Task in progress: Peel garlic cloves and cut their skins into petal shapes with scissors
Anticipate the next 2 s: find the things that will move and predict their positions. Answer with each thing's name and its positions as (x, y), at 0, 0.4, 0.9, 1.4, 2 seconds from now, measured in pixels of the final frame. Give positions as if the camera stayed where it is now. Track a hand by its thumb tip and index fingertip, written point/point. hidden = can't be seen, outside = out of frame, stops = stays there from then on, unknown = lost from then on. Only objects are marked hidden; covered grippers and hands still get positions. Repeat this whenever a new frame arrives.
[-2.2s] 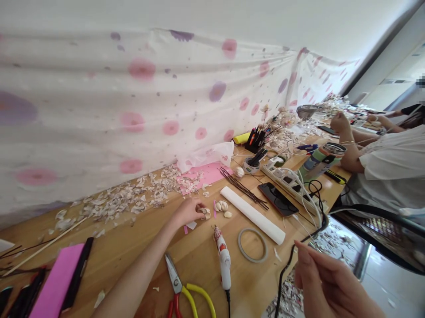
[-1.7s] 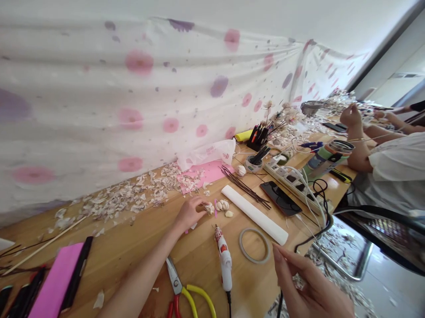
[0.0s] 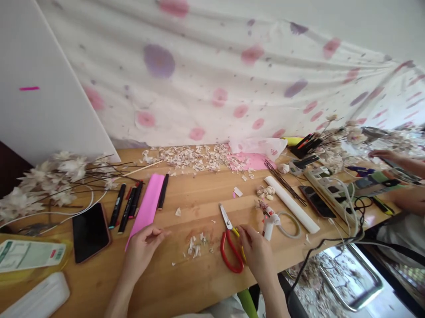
red and yellow handled scissors: (230, 230) (231, 229) (235, 220) stops
small heap of garlic skin trimmings: (195, 245) (195, 245) (204, 243) (189, 252) hidden
left hand: (168, 229)/(165, 240) (186, 222)/(194, 212) (198, 242)/(205, 231) outside (191, 301)/(199, 309)
right hand: (239, 229)/(236, 231) (235, 245)/(235, 234) (234, 230)/(230, 221) (187, 246)/(184, 225) outside

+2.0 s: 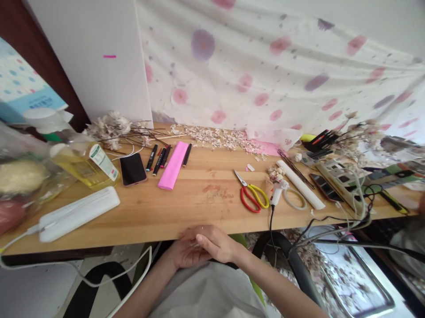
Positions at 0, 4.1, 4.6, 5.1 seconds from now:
piece of garlic skin: hidden hidden (190, 125) (208, 141)
right hand: (198, 237)/(178, 243) (179, 132)/(181, 132) (187, 122)/(188, 124) (209, 138)/(213, 142)

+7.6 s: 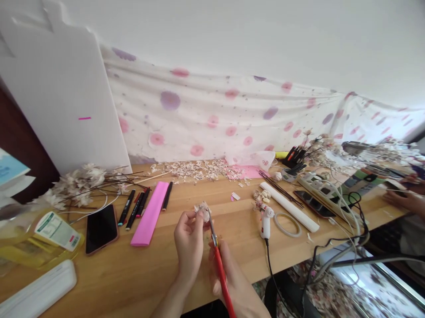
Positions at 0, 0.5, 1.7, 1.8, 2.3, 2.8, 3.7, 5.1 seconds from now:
red and yellow handled scissors: (215, 242) (217, 244) (230, 249) (230, 249) (230, 252) (228, 250) (237, 240) (218, 278)
piece of garlic skin: (203, 211) (206, 214) (216, 217) (216, 217) (216, 223) (217, 224) (215, 250) (199, 237)
left hand: (204, 210)/(202, 216) (209, 213)/(206, 222) (218, 215)/(215, 223) (218, 215)/(214, 224) (218, 221)/(215, 228) (216, 222)/(212, 232) (207, 246)/(212, 244) (197, 238)/(199, 238)
right hand: (203, 282)/(206, 235) (207, 285)/(207, 241) (222, 283)/(229, 273) (222, 280)/(229, 274) (240, 304)/(231, 272) (222, 291)/(233, 275) (218, 251)/(224, 256) (212, 295)/(206, 293)

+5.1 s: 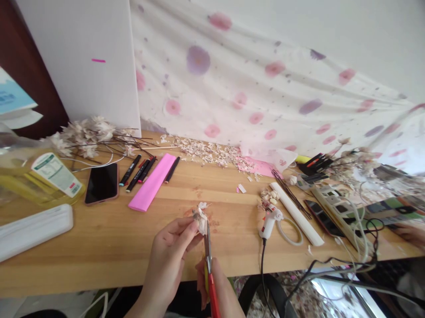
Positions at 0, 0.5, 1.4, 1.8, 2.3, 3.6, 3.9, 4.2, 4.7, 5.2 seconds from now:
red and yellow handled scissors: (209, 263) (210, 265) (218, 261) (220, 264) (218, 262) (219, 260) (217, 260) (218, 259) (221, 264) (222, 265)
piece of garlic skin: (201, 221) (197, 224) (199, 227) (202, 231) (201, 230) (205, 235) (205, 238) stops
left hand: (199, 222)/(200, 222) (196, 224)/(197, 225) (196, 222)/(195, 229) (201, 227)/(199, 236) (202, 228)/(201, 235) (207, 230)/(205, 237) (209, 235)/(205, 242) (207, 235)/(205, 241) (208, 229)/(208, 239) (208, 232)/(209, 241)
right hand: (201, 278)/(193, 272) outside/(201, 287) (210, 306)/(221, 290) (210, 307)/(220, 286) (220, 316)/(216, 287) (229, 317)/(217, 282) (231, 317)/(218, 287) (227, 312)/(218, 291) outside/(211, 287) (220, 315)/(213, 283)

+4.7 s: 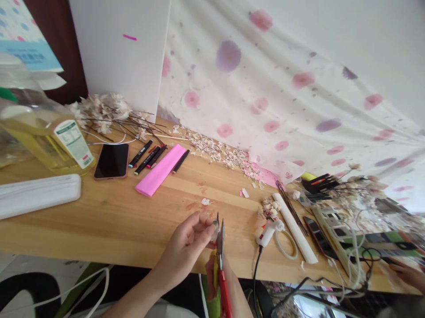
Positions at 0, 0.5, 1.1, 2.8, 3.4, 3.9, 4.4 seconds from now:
red and yellow handled scissors: (221, 262) (221, 263) (244, 244) outside (246, 266) (217, 258) (221, 261)
piece of garlic skin: (215, 231) (215, 233) (211, 233) (257, 302) (232, 288) (215, 223) (219, 230)
left hand: (218, 226)/(214, 235) (217, 228)/(215, 238) (211, 228)/(209, 233) (217, 304)/(215, 311) (234, 276)/(226, 292) (214, 218)/(211, 231) (221, 225)/(217, 237)
right hand: outside/(206, 282) (217, 311)/(209, 279) (215, 244)/(224, 251) outside (230, 281)/(222, 293) (210, 306)/(199, 268) (209, 292)/(209, 263)

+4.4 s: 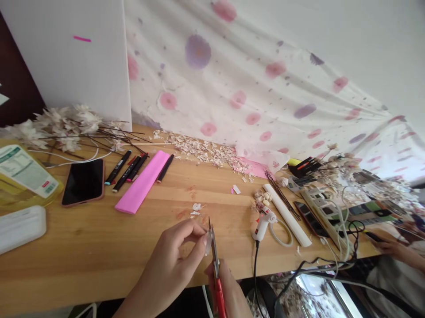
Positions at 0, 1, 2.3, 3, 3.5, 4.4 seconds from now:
red and yellow handled scissors: (216, 269) (216, 271) (237, 260) (233, 246) (230, 243) (207, 257)
piece of garlic skin: (208, 241) (200, 238) (201, 240) (207, 262) (200, 249) (199, 226)
left hand: (209, 235)/(207, 249) (202, 230)/(200, 246) (200, 231)/(200, 248) (205, 263)/(214, 263) (199, 246)/(196, 253) (201, 231)/(197, 229)
right hand: (205, 310)/(205, 273) (203, 285)/(208, 295) (210, 268)/(217, 275) (212, 259)/(212, 265) (209, 257)/(210, 264) (190, 315)/(201, 254)

